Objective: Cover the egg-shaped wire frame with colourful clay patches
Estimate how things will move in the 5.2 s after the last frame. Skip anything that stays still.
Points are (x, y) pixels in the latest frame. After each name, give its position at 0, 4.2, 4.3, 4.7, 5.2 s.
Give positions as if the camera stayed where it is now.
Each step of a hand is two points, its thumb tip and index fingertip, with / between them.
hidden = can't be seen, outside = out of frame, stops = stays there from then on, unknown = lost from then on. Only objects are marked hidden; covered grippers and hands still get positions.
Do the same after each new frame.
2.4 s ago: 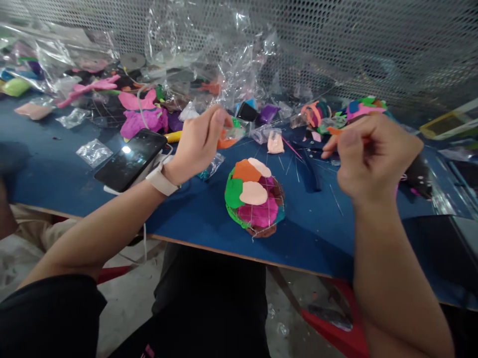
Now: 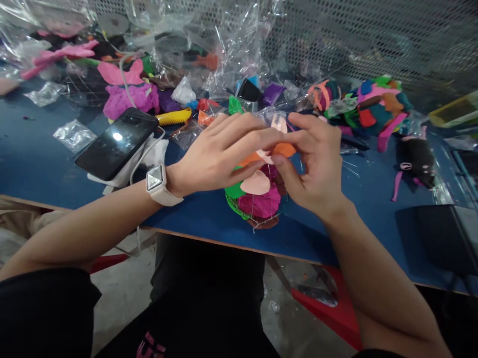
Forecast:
piece of orange clay: (282, 150) hidden (310, 130) (265, 129) (268, 131)
left hand: (264, 165)/(281, 139) (241, 117)/(255, 110) (248, 121)/(263, 114) (262, 142)/(278, 116) (261, 132)/(261, 132)

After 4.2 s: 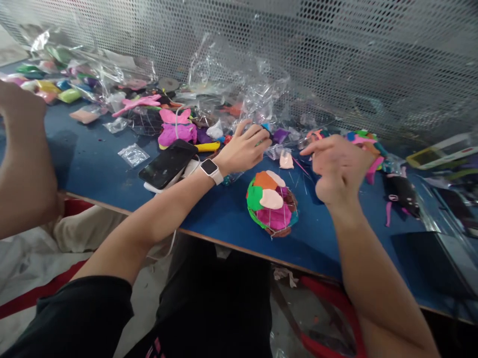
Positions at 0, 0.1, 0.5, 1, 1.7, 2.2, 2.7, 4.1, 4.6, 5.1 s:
piece of orange clay: hidden (314, 166) (281, 162) (283, 164) (360, 133) (280, 162) (296, 149) (279, 167) (281, 167) (282, 163)
left hand: (260, 151)/(271, 148) (266, 155)/(277, 151) (277, 171)/(290, 154) (278, 164)/(276, 164) (255, 140)/(265, 133) (276, 164)/(279, 157) (271, 151)/(267, 149) (268, 163)/(286, 156) (282, 173)/(280, 168) (279, 166)/(273, 167)

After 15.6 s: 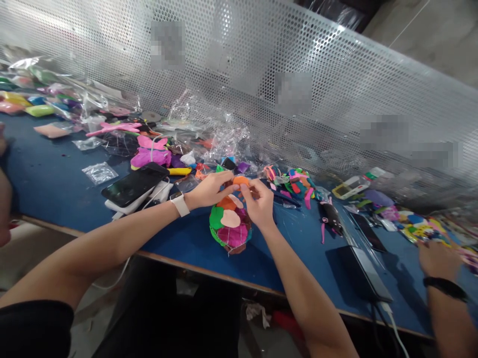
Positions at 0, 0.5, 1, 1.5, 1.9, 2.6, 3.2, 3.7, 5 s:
left hand: (238, 184)/(227, 188) (238, 184)/(226, 189) (240, 185)/(226, 190) (240, 188)/(228, 193) (238, 185)/(228, 193) (237, 185)/(227, 193) (239, 186)/(227, 193) (236, 182)/(226, 192) (240, 213)/(243, 206)
right hand: (240, 183)/(239, 189) (244, 184)/(239, 195) (243, 182)/(237, 184) (240, 184)/(237, 186) (244, 182)/(236, 181) (238, 184)/(237, 187) (241, 182)/(238, 184) (240, 182)/(240, 183) (249, 177)/(246, 181)

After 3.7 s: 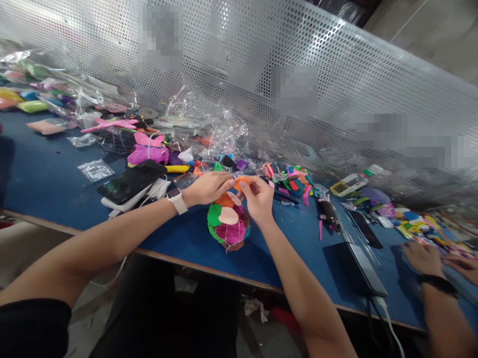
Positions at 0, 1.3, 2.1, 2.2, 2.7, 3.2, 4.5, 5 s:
egg-shaped wire frame with clay patches: (229, 222) (229, 225) (232, 199) stops
piece of orange clay: (243, 182) (248, 180) (243, 185) (243, 185) (239, 187) (239, 188) (236, 191) (234, 190)
left hand: (234, 180)/(225, 189) (239, 210)/(242, 203) (236, 181)/(235, 183) (235, 181)/(235, 183) (234, 181)/(234, 183) (236, 182)/(235, 182) (236, 184)/(235, 176) (234, 181)/(233, 179)
right hand: (239, 179)/(238, 181) (248, 175)/(245, 179) (241, 181)/(240, 180) stops

